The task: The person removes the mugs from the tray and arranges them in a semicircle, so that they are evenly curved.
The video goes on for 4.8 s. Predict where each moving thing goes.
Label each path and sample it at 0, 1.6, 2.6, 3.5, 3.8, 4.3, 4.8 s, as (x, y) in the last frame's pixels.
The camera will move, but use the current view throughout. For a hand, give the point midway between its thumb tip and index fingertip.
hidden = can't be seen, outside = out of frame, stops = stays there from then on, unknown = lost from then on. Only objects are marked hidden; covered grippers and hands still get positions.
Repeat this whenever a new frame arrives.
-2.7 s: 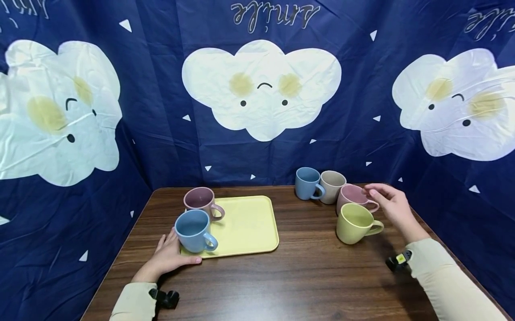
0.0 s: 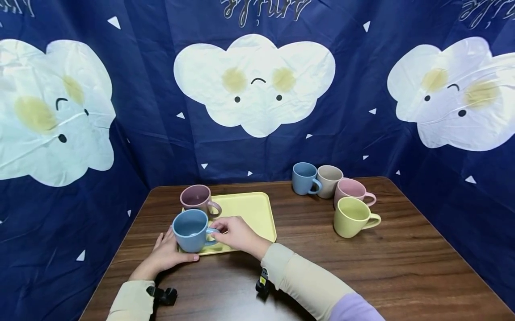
light blue mug: (191, 230) (259, 224) (302, 219) (320, 227) (321, 226) (325, 226) (326, 226)
right hand: (203, 235) (267, 224) (312, 222) (332, 229) (332, 229) (336, 229) (339, 229)

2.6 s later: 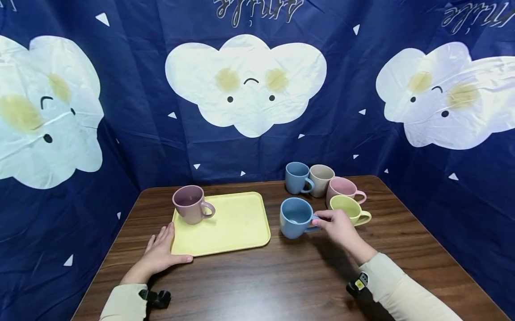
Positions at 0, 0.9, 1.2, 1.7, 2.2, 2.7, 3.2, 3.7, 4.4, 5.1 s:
light blue mug: (296, 218) (314, 225) (314, 224) (318, 224) stops
right hand: (306, 221) (325, 227) (325, 227) (329, 227) (332, 226) (336, 221) (319, 201) (269, 190) (219, 197) (201, 210)

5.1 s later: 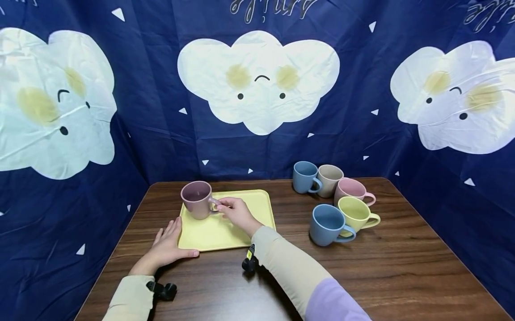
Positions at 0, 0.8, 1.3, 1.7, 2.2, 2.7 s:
mauve purple mug: (197, 200) (213, 194) (238, 184) (252, 180) (268, 179) (277, 181)
right hand: (208, 206) (220, 208) (244, 198) (256, 194) (268, 193) (273, 194)

